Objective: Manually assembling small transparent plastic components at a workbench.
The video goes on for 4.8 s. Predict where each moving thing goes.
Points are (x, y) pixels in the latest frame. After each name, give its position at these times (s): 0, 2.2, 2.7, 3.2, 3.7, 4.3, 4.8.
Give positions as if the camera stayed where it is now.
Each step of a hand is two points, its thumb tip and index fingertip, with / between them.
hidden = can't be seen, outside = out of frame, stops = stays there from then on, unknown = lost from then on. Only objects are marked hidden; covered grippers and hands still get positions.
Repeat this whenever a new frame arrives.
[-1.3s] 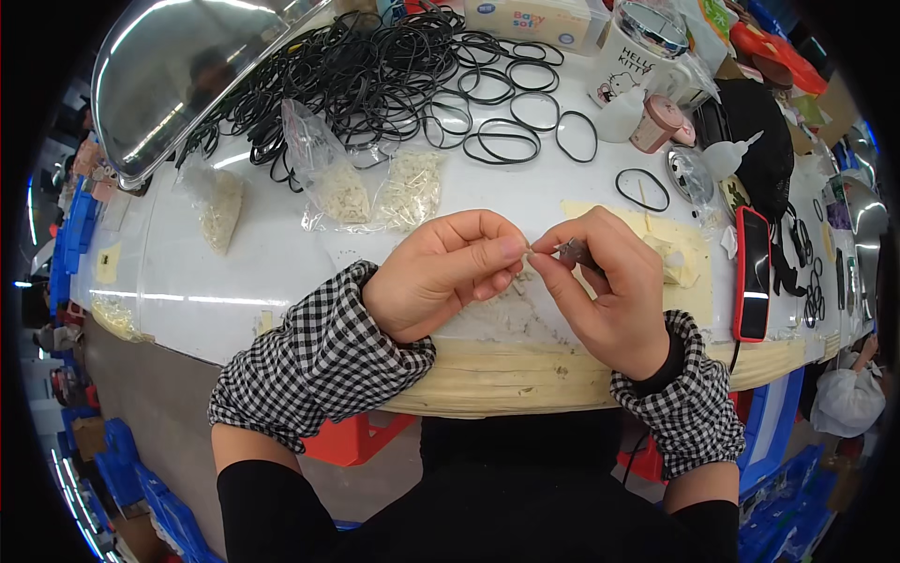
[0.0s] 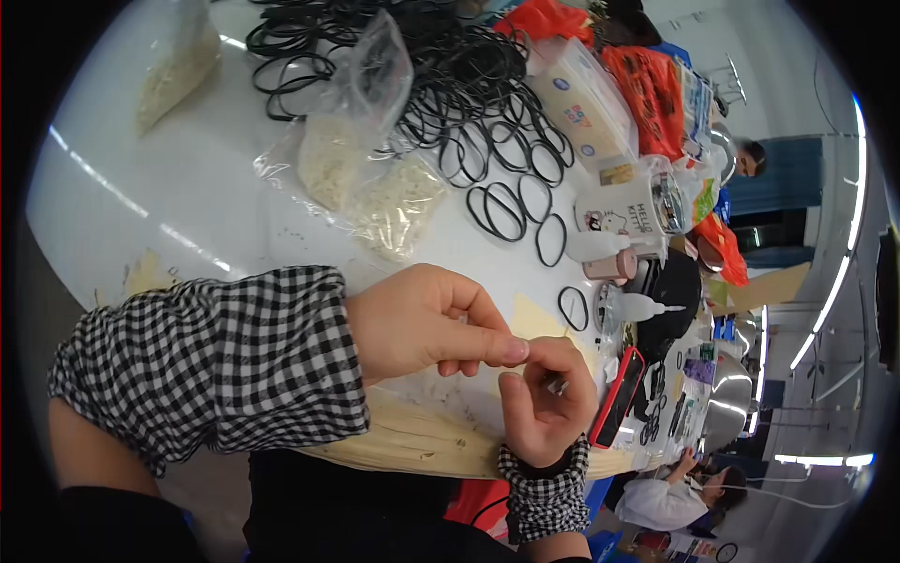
small metal craft knife: hidden (500, 352) (497, 355) (453, 352) (510, 361) (504, 377) (522, 381)
left hand: (517, 349)/(501, 353) (487, 330)/(485, 348) (487, 327)/(487, 345) (465, 255)/(470, 259) (478, 318)/(475, 339) (483, 316)/(472, 336) (487, 328)/(483, 339)
right hand: (499, 372)/(520, 351) (473, 358)/(499, 360) (471, 358)/(498, 364) (448, 362)/(464, 353) (484, 352)/(508, 343) (486, 355)/(506, 350) (496, 355)/(510, 332)

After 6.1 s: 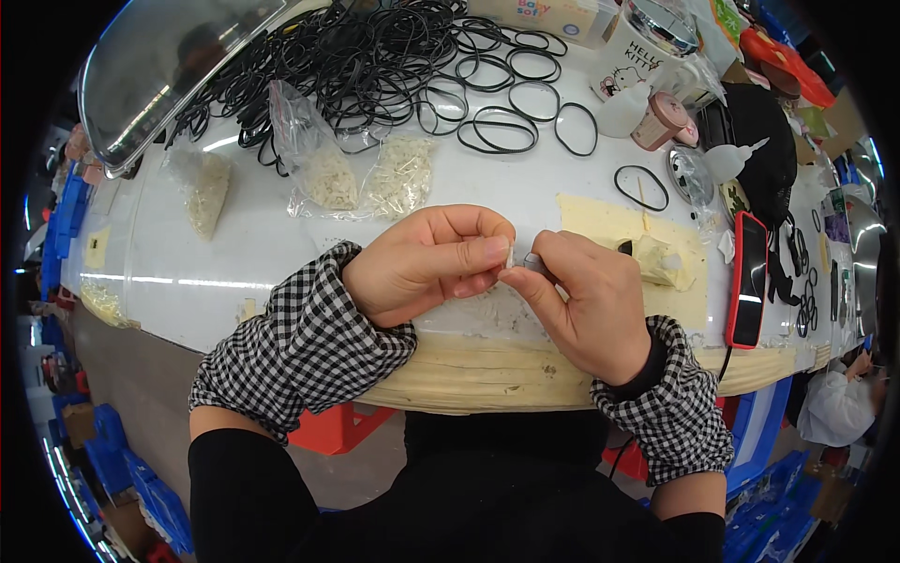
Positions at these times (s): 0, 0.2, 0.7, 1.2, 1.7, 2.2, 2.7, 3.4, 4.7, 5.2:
small metal craft knife: (536, 263) (536, 259) (535, 262) (533, 257) (559, 272) (544, 250) (538, 257) (526, 253) (538, 247) (534, 252)
handful of small translucent plastic pieces: hidden hidden hidden (446, 222) hidden hidden hidden (444, 226) (479, 270) (478, 271)
small translucent plastic piece: hidden hidden hidden hidden hidden (512, 251) (514, 252) (475, 206) hidden hidden
left hand: (501, 239)/(506, 256) (500, 240)/(503, 260) (499, 235)/(497, 255) (459, 187)/(473, 192) (501, 240)/(513, 259) (496, 230)/(514, 249) (501, 231)/(509, 253) (460, 189)/(471, 201) (496, 230)/(509, 247) (497, 231)/(510, 249)
right hand: (504, 278)/(549, 275) (504, 276)/(549, 273) (507, 274)/(550, 269) (527, 269)/(540, 255) (523, 272)/(533, 244) (508, 268)/(552, 260) (511, 270)/(554, 270) (522, 267)/(530, 251) (506, 261)/(550, 259) (507, 264)/(548, 262)

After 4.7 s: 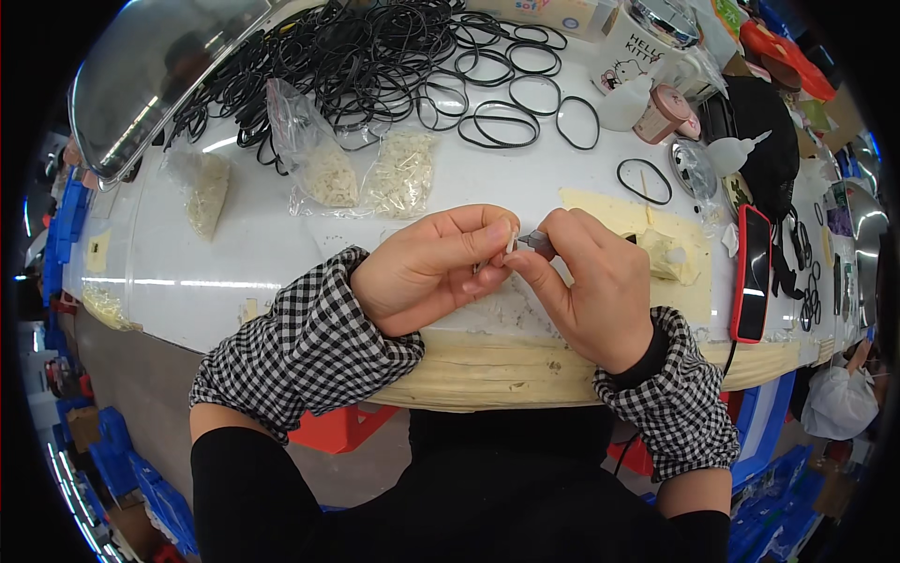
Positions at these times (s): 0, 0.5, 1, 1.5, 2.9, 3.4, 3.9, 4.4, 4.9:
small metal craft knife: (539, 242) (535, 247) (535, 246) (552, 229) (560, 256) (565, 257) (555, 247) (531, 253) (529, 261)
handful of small translucent plastic pieces: (480, 266) (478, 267) (480, 270) (444, 220) hidden hidden hidden hidden hidden
small translucent plastic piece: (512, 241) (510, 242) (511, 243) (473, 196) hidden hidden hidden hidden hidden
left hand: (496, 226)/(509, 243) (496, 227)/(510, 245) (495, 227)/(512, 248) (456, 182)/(471, 190) (494, 228)/(506, 231) (495, 229)/(517, 226) (498, 223)/(514, 243) (496, 237)/(510, 250) (495, 239)/(508, 251)
right hand: (506, 257)/(551, 254) (507, 260)/(549, 257) (507, 261)/(547, 258) (525, 246)/(551, 238) (530, 265)/(530, 241) (536, 260)/(532, 237) (520, 266)/(539, 252) (503, 270)/(550, 268) (502, 278)/(546, 277)

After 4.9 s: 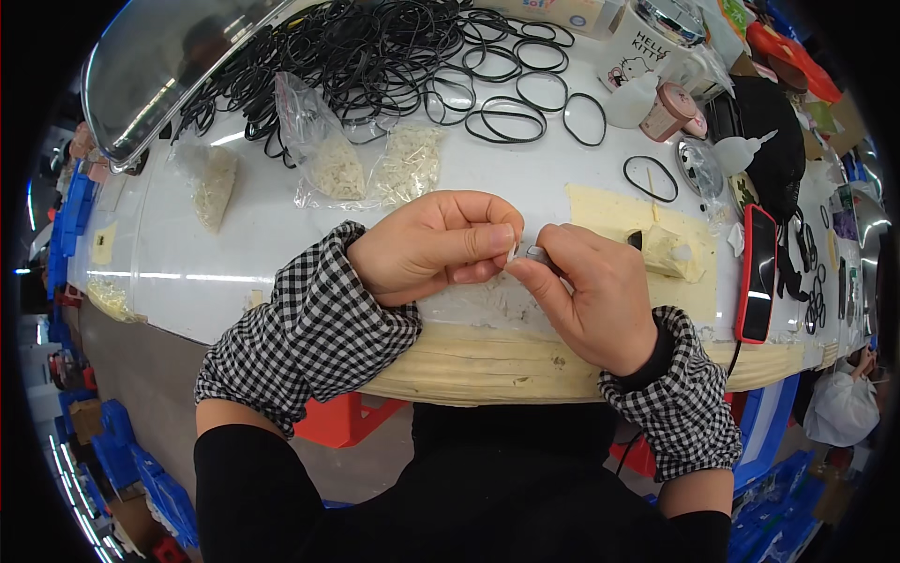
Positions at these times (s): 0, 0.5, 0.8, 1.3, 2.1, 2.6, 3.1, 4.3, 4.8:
small metal craft knife: (537, 255) (539, 255) (558, 226) (531, 231) (545, 223) (539, 236) (525, 257) (585, 241) (590, 244)
handful of small translucent plastic pieces: hidden hidden (451, 203) (451, 214) (476, 243) (483, 251) (448, 199) hidden hidden
small translucent plastic piece: (512, 251) (514, 249) (483, 180) hidden hidden hidden hidden hidden hidden
left hand: (504, 231)/(516, 244) (505, 223)/(511, 245) (468, 167)/(481, 174) (474, 172)/(491, 180) (495, 196)/(509, 222) (502, 210)/(513, 235) (449, 165)/(467, 164) (501, 207)/(528, 225) (508, 207)/(515, 233)
right hand: (510, 271)/(554, 271) (512, 270)/(552, 266) (536, 234)/(554, 225) (538, 238)/(543, 222) (511, 247)/(545, 236) (511, 250)/(552, 252) (516, 271)/(529, 247) (549, 233)/(548, 219) (535, 234)/(542, 222)

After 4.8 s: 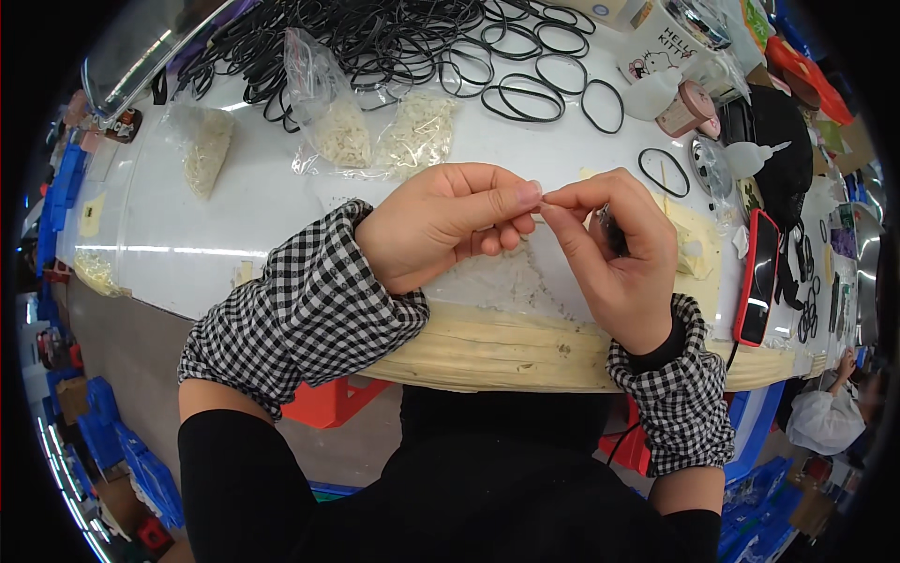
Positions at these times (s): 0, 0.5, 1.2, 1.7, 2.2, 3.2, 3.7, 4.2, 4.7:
small metal craft knife: (609, 231) (569, 210) (559, 222) (564, 216) (567, 235) (606, 242) (600, 261) (572, 218) (565, 227)
handful of small translucent plastic pieces: hidden (486, 226) hidden hidden (478, 201) hidden hidden hidden hidden
left hand: (527, 186)/(531, 213) (522, 178)/(528, 209) (526, 188)/(535, 216) (523, 178)/(523, 209) (506, 164)/(525, 176) (531, 203)/(539, 223) (527, 193)/(540, 218) (527, 192)/(532, 213) (529, 196)/(529, 217)
right hand: (553, 216)/(561, 204) (530, 232)/(565, 230) (527, 237)/(570, 245) (538, 231)/(573, 236) (580, 247)/(586, 230) (576, 233)/(564, 207) (559, 240)/(554, 194) (532, 232)/(581, 234) (533, 239)/(582, 248)

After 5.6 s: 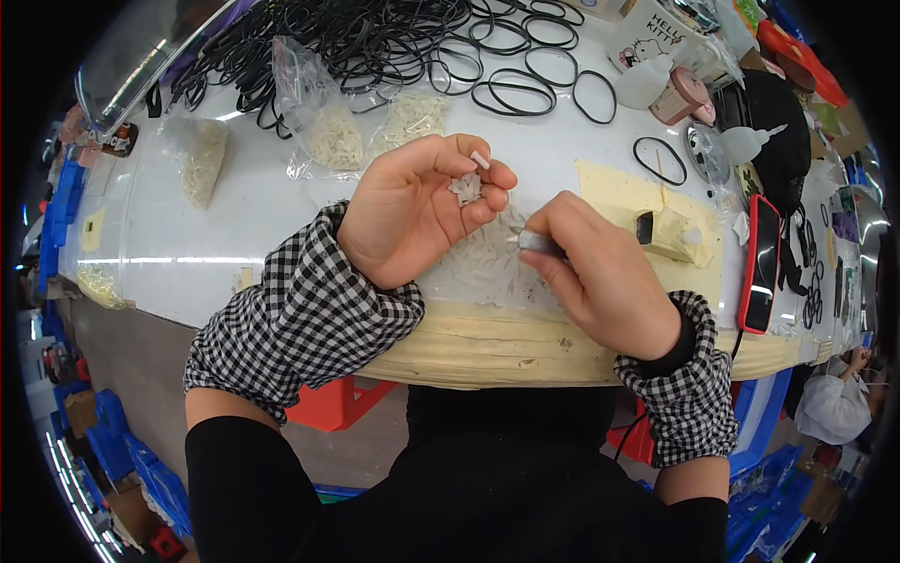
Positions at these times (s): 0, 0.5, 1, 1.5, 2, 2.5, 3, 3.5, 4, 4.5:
small metal craft knife: (537, 242) (603, 222) (615, 246) (597, 232) (562, 211) (564, 217) (533, 253) (528, 250) (600, 217) (595, 234)
handful of small translucent plastic pieces: (465, 187) (480, 218) (495, 252) (491, 235) (489, 233) (474, 208) (460, 186) (460, 193) (478, 214) hidden
small translucent plastic piece: hidden (546, 212) (553, 224) (539, 211) (535, 209) (538, 209) (497, 162) (502, 170) hidden hidden
left hand: (459, 148)/(479, 159) (525, 198)/(538, 227) (535, 203)/(541, 241) (525, 190)/(536, 214) (516, 185)/(532, 210) (518, 186)/(530, 207) (479, 147)/(485, 156) (488, 156)/(494, 165) (513, 177)/(526, 193) (527, 200)/(542, 217)
right hand: (533, 258)/(546, 244) (552, 217)/(567, 204) (557, 239)/(566, 215) (552, 232)/(557, 199) (529, 227)/(577, 224) (531, 229)/(578, 232) (528, 273)/(537, 253) (529, 264)/(536, 245) (565, 220)/(557, 188) (564, 226)/(559, 178)

